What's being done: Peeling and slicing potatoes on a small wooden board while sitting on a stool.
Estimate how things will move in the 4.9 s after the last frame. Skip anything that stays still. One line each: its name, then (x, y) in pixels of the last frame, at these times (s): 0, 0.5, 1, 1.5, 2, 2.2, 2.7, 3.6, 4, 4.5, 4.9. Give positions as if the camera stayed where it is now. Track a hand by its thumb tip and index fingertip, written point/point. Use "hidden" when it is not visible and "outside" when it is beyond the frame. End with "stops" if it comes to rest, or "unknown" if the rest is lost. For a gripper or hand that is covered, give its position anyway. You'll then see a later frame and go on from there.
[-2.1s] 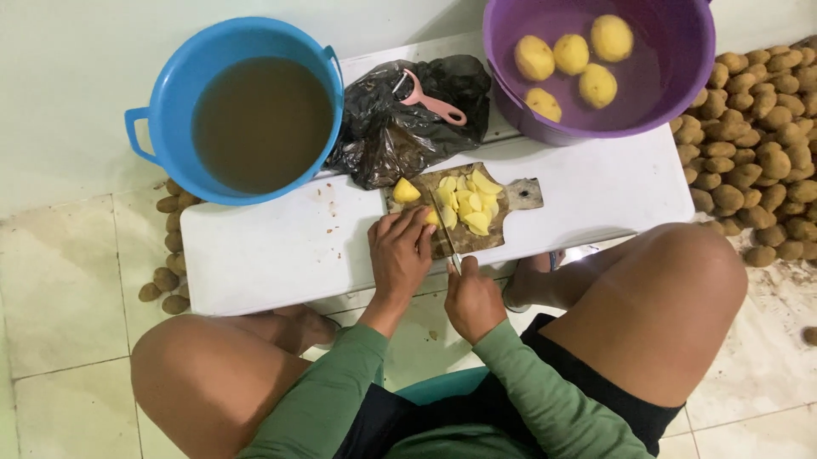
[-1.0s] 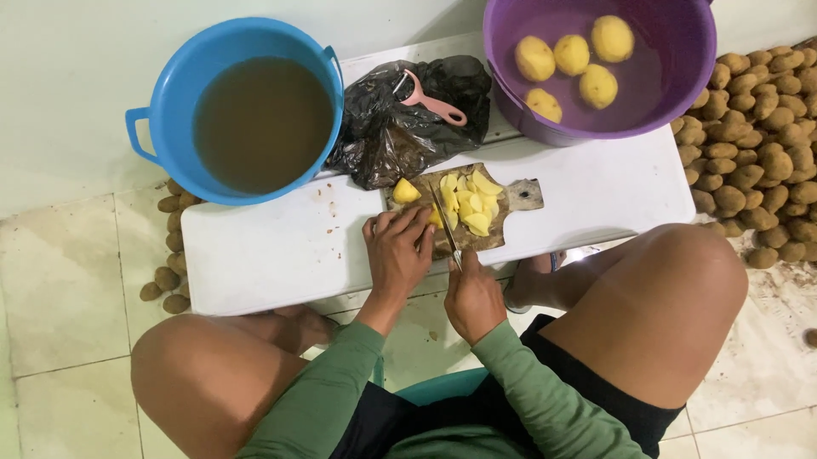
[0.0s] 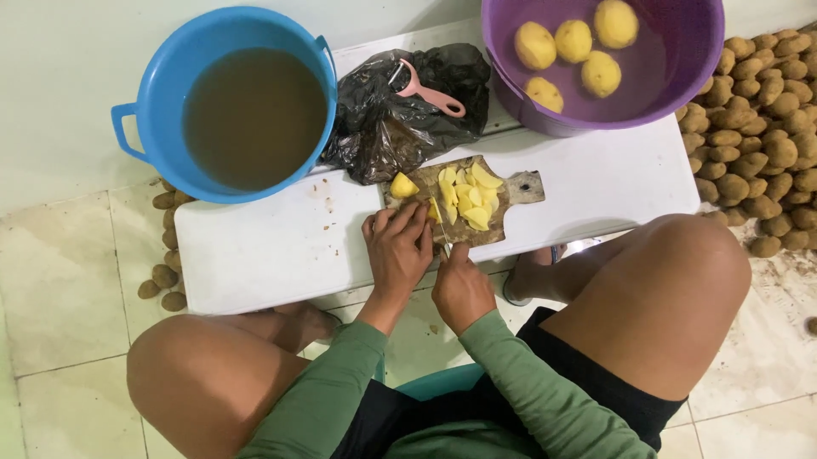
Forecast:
small kitchen knife: (442, 229) (439, 226) (445, 236) (457, 237) (450, 234) (447, 231) (444, 230) (448, 229) (445, 228) stops
right hand: (444, 262)/(455, 261) (440, 250)/(449, 258) (450, 271)/(460, 273) (467, 263)/(471, 246) (456, 266)/(460, 246) (452, 264)/(459, 245) (447, 262)/(458, 237) (456, 264)/(462, 235) (450, 263)/(458, 237) stops

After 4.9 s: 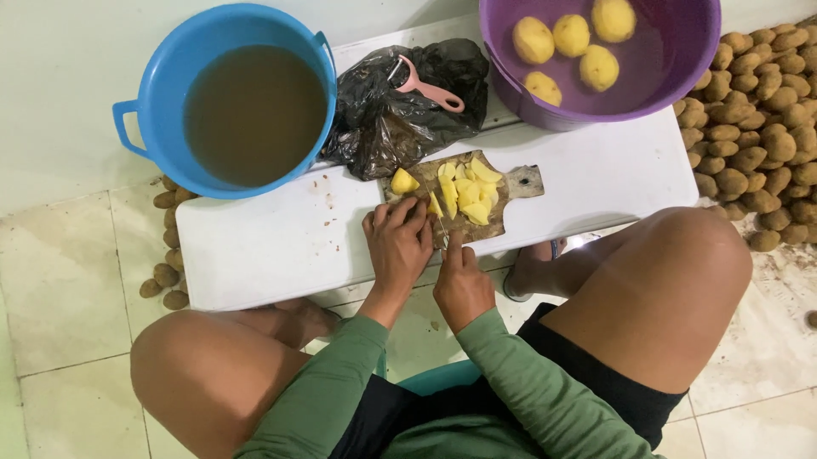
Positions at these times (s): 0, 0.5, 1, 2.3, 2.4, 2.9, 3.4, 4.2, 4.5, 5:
right hand: (445, 257)/(456, 230) (444, 251)/(453, 221) (457, 264)/(468, 238) (446, 258)/(455, 230) (446, 259)/(455, 228) (447, 250)/(456, 220) (454, 261)/(459, 233) (446, 260)/(456, 232) (444, 256)/(453, 225) (462, 249)/(465, 230)

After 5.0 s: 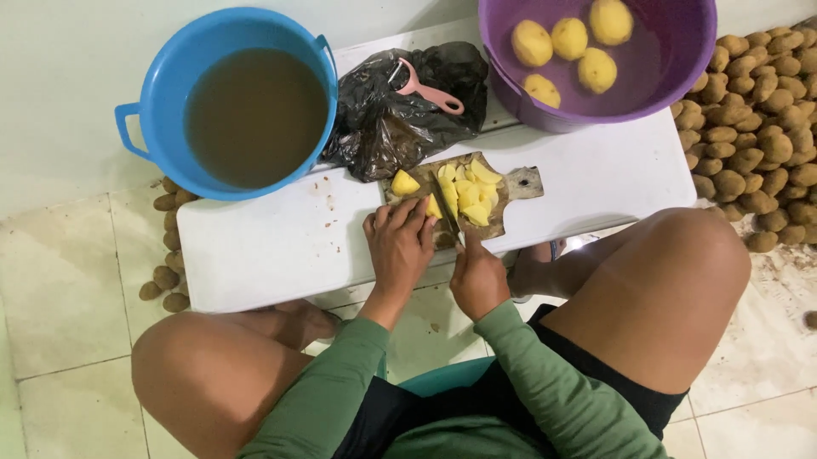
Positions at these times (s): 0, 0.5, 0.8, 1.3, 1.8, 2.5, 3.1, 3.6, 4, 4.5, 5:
right hand: (462, 251)/(466, 231) (452, 253)/(458, 231) (449, 257)/(456, 232) (442, 257)/(452, 228) (444, 256)/(452, 223) (461, 262)/(469, 238) (463, 262)/(468, 240) (453, 261)/(459, 236) (445, 260)/(456, 234) (443, 253)/(452, 221) (461, 258)/(468, 238)

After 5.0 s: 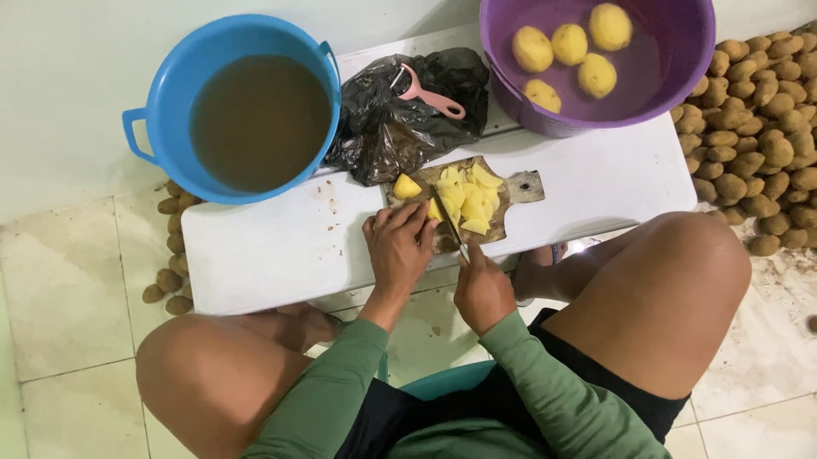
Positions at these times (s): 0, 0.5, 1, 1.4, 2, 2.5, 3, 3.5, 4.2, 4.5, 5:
small kitchen knife: (456, 233) (446, 230) (442, 232) (446, 234) (440, 234) (441, 234) (444, 235) (441, 236) (442, 218) (457, 228) (444, 232)
right hand: (462, 261)/(469, 241) (453, 264)/(459, 243) (447, 266)/(458, 239) (453, 267)/(460, 239) (444, 265)/(455, 240) (445, 264)/(454, 239) (448, 265)/(456, 237) (445, 267)/(455, 240) (447, 247)/(456, 224) (464, 254)/(469, 235) (450, 261)/(456, 235)

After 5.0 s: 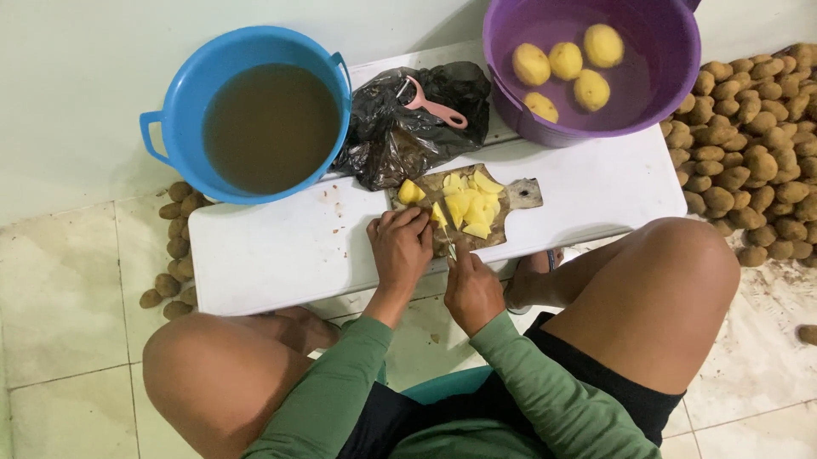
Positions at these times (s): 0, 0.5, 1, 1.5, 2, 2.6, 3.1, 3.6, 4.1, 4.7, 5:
left hand: (430, 225)/(428, 214) (430, 224)/(428, 212) (430, 224)/(428, 214) (433, 222)/(430, 212) (435, 223)/(427, 211) (431, 222)/(428, 212) (430, 223)/(428, 213) (428, 222)/(429, 214) (432, 221)/(432, 211) (447, 232)/(450, 223) (455, 230)/(451, 217)
right hand: (452, 263)/(458, 239) (451, 265)/(457, 243) (446, 267)/(455, 245) (443, 258)/(453, 234) (460, 245)/(461, 237) (459, 262)/(459, 238) (455, 266)/(458, 238) (449, 262)/(456, 234) (445, 251)/(452, 232) (464, 237)/(460, 242) (463, 247)/(462, 232)

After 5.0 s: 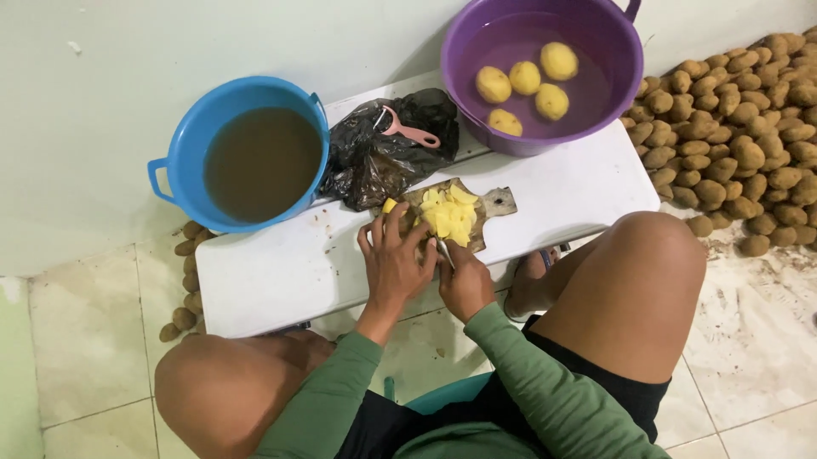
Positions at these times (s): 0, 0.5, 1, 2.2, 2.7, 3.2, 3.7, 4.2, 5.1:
small kitchen knife: (442, 246) (447, 247) (457, 243) (428, 250) (425, 246) (422, 237) (427, 229) (434, 245) (440, 248)
left hand: (430, 240)/(427, 229) (432, 220)/(432, 206) (423, 242)/(412, 223) (414, 239)/(412, 231) (412, 240)/(412, 234) (413, 238)/(413, 232) (421, 237)/(416, 223) (421, 239)/(411, 226) (403, 236)/(399, 211)
right hand: (442, 256)/(442, 243) (451, 261)/(453, 239) (471, 268)/(472, 260) (436, 276)/(432, 248) (440, 283)/(435, 250) (438, 279)/(433, 245) (437, 264)/(439, 234) (450, 280)/(448, 249) (455, 281)/(448, 252)

